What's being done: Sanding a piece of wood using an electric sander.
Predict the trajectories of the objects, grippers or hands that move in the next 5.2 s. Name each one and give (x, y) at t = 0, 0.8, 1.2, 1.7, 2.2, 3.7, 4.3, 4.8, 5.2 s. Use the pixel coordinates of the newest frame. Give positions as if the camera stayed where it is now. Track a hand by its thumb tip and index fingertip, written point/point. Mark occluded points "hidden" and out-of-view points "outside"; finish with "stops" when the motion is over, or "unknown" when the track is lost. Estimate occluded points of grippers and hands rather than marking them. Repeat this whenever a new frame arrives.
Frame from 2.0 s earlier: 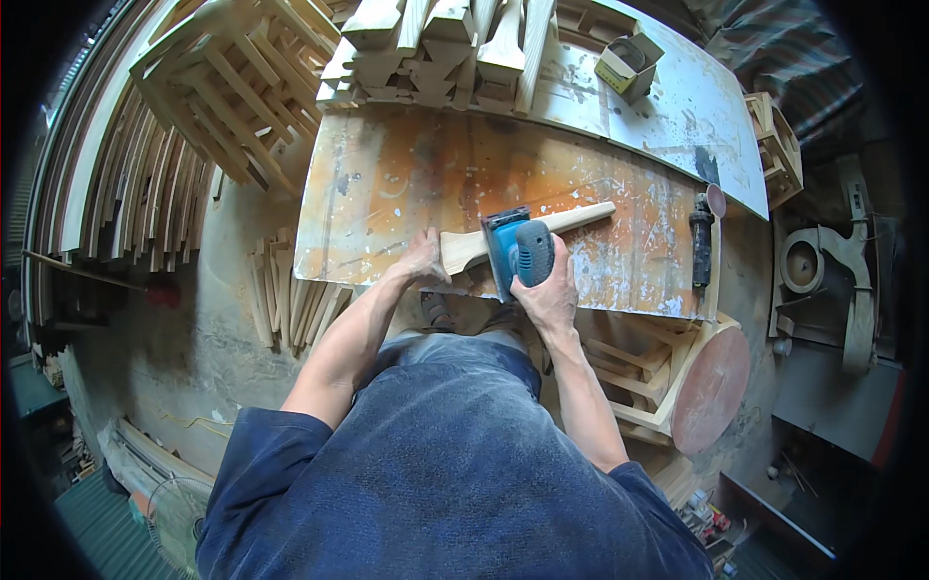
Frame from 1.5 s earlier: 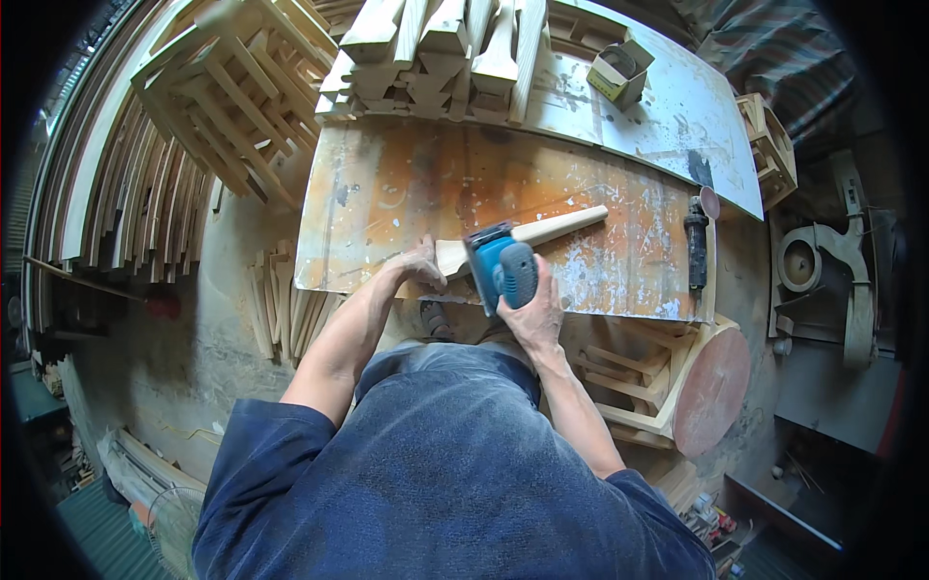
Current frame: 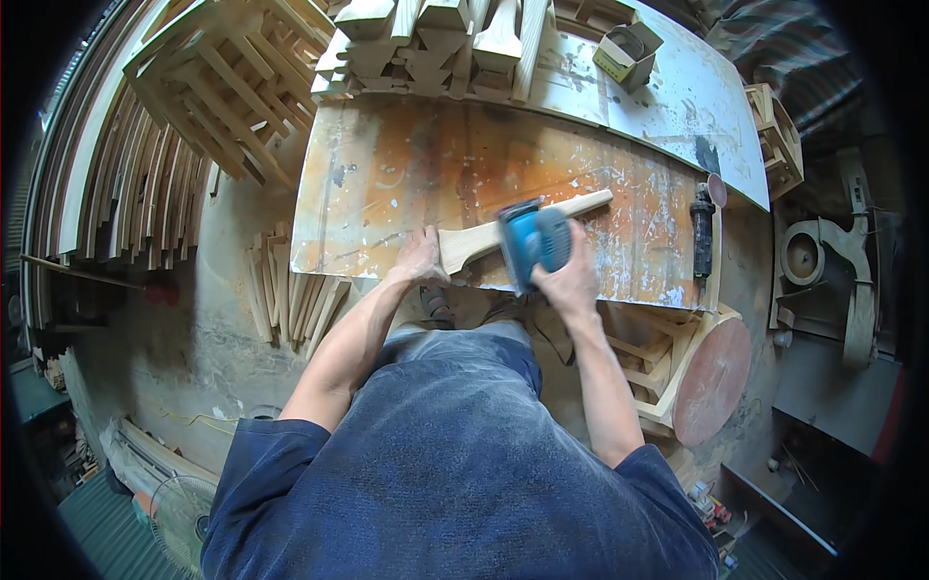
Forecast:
blue electric sander: (534, 244) (623, 218) (538, 247) (580, 234) (606, 229) (594, 211) (628, 212) (498, 245) (518, 243)
left hand: (446, 282)/(428, 235) (431, 276)/(421, 238) (428, 276)/(419, 239) (432, 275)/(422, 237) (429, 276)/(416, 236) (457, 288)/(430, 240) (456, 286)/(444, 245) (453, 287)/(435, 247) (455, 288)/(442, 247)
right hand: (539, 265)/(571, 220) (627, 221)/(658, 207) (544, 273)/(573, 228) (584, 246)/(618, 217) (615, 231)/(639, 219) (604, 220)/(628, 187) (632, 210)/(654, 186) (511, 268)/(531, 211) (523, 265)/(553, 217)

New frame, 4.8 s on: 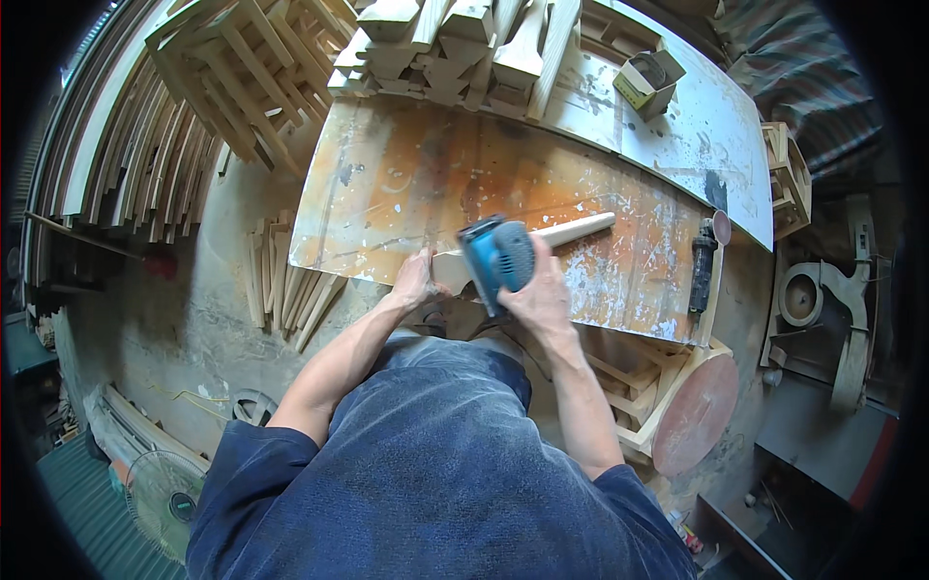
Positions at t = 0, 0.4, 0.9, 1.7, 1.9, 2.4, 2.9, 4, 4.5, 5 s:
blue electric sander: (496, 261) (517, 261) (497, 263) (520, 263) (498, 269) (500, 261) (498, 254) (496, 268) (500, 265) (614, 249)
left hand: (448, 296)/(434, 254) (449, 297)/(442, 255) (450, 296)/(445, 256) (436, 281)/(444, 252) (435, 288)/(442, 260) (434, 293)/(442, 264) (435, 299)/(441, 266) (434, 289)/(437, 261) stops
right hand: (507, 286)/(534, 231) (519, 284)/(555, 239) (502, 288)/(536, 237) (523, 282)/(559, 230) (508, 288)/(539, 230) (509, 275)/(535, 220) (502, 271)/(528, 215) (501, 293)/(533, 239) (500, 294)/(534, 241) (615, 256)/(648, 231)

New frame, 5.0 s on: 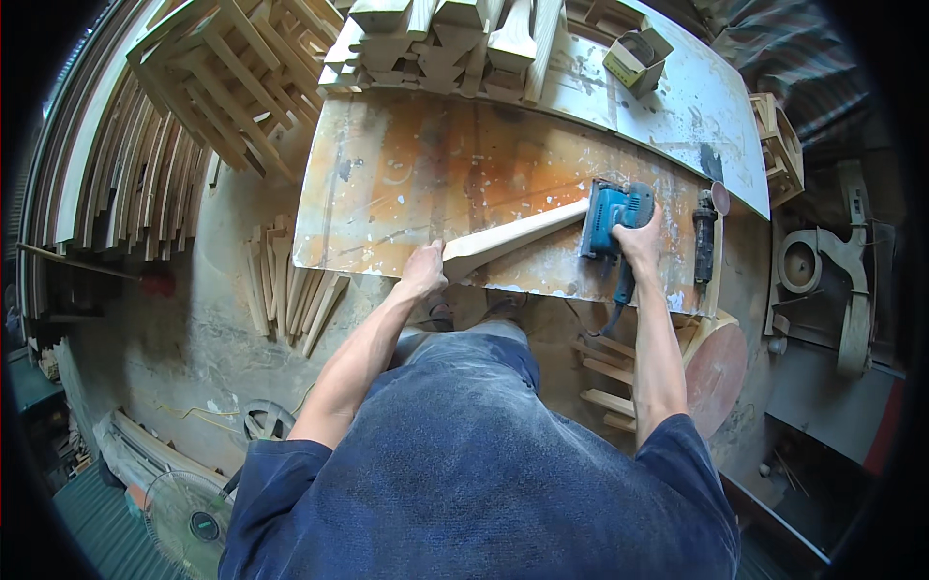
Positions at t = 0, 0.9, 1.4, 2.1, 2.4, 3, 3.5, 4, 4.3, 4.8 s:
blue electric sander: (615, 222) (608, 230) (596, 239) (574, 223) (621, 216) (570, 220) (509, 248) (602, 220) (508, 239) (588, 210)
curved wooden furniture leg: (520, 232) (513, 234) (496, 223) (496, 217) (516, 220) (511, 222) (525, 218) (525, 212) (524, 210) (506, 221)
left hand: (441, 278)/(440, 250) (440, 280)/(434, 248) (426, 278)/(429, 251) (421, 268)/(415, 234) (429, 260)/(435, 234) (429, 260)/(435, 233) (452, 251)/(450, 233) (459, 249)/(457, 227) (452, 253)/(448, 228) (432, 261)/(435, 235)
right hand: (617, 229)/(646, 202) (612, 237)/(643, 207) (574, 248)/(608, 218) (561, 238)/(583, 202) (626, 214)/(656, 195) (578, 234)/(606, 192) (522, 259)/(543, 197) (551, 228)/(568, 185) (528, 256)/(551, 195) (595, 216)/(620, 184)

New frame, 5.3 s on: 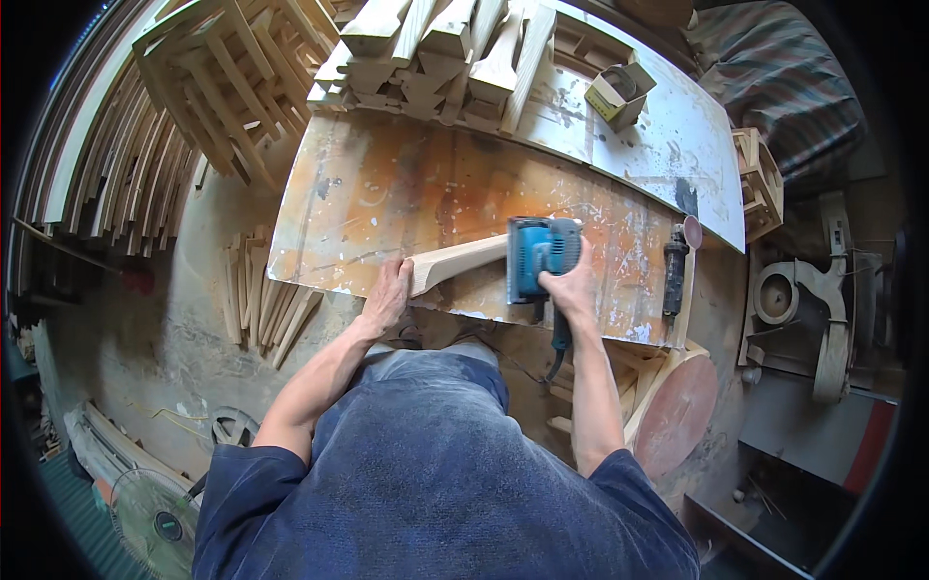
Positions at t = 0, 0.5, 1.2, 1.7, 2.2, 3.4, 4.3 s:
blue electric sander: (541, 260) (567, 270) (577, 259) (651, 280) (643, 243) (636, 238) (636, 238)
curved wooden furniture leg: (482, 252) (479, 234) (504, 239) stops
stacked wooden stool with round reddish top: (671, 413) (671, 413) (671, 413) (671, 413) (671, 413) (625, 397) (616, 429)
left hand: (403, 284)/(409, 260) (393, 260)/(407, 236) (546, 341)/(537, 307) (598, 330)/(591, 323) (615, 266)/(608, 267) (646, 368)/(648, 351) (603, 420)/(604, 377)
right hand: (546, 273)/(578, 234) (576, 290)/(607, 264) (572, 278)/(613, 274) (582, 375)/(595, 374) (525, 457)/(522, 458) (583, 413)/(582, 403) (531, 439)/(531, 427)

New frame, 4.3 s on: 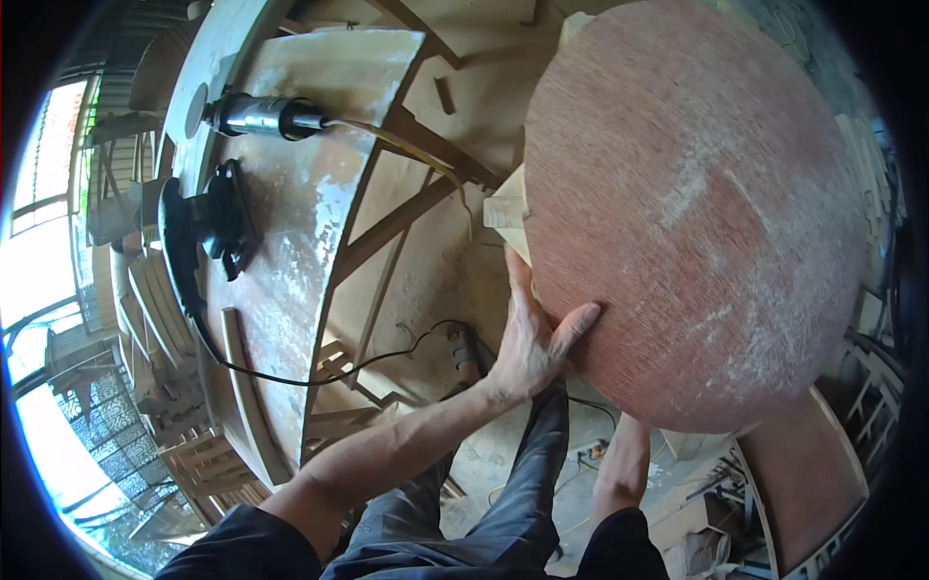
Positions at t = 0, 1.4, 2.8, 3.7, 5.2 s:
curved wooden furniture leg: (247, 403) (247, 403) (247, 403) (267, 383) (266, 348)
stacked wooden stool with round reddish top: (688, 220) (564, 394) (573, 310) (545, 199) (545, 199)
left hand: (595, 306)/(506, 242) (491, 384)/(465, 340) (321, 481)/(313, 468) (308, 459)/(289, 451) (328, 416)/(302, 423)
right hand: (652, 343)/(640, 324) (486, 488)/(494, 472) (533, 277)/(519, 227) (205, 228)/(228, 191) (212, 211)/(208, 198)

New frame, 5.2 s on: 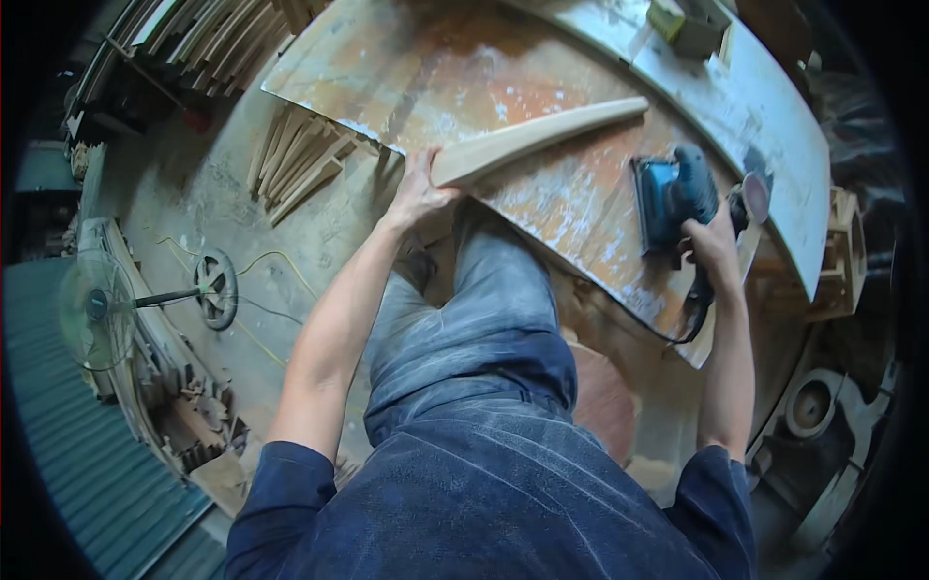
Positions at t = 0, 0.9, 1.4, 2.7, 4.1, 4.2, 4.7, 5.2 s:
blue electric sander: (675, 203) (678, 203) (702, 188) (712, 218) (625, 172) hidden hidden hidden
left hand: (458, 193)/(440, 148) (474, 186)/(452, 139) (336, 298)/(316, 290) (430, 196)/(402, 163) (319, 279)/(308, 282) (335, 318)/(332, 324) (247, 297)/(242, 309) (169, 286)/(173, 303)
right hand: (692, 225)/(698, 202) (694, 225)/(696, 205) (731, 209)/(732, 172) (723, 260)/(735, 233) (683, 238)/(682, 223) (693, 249)/(693, 221) (457, 113)/(460, 90) (341, 179)/(358, 173)

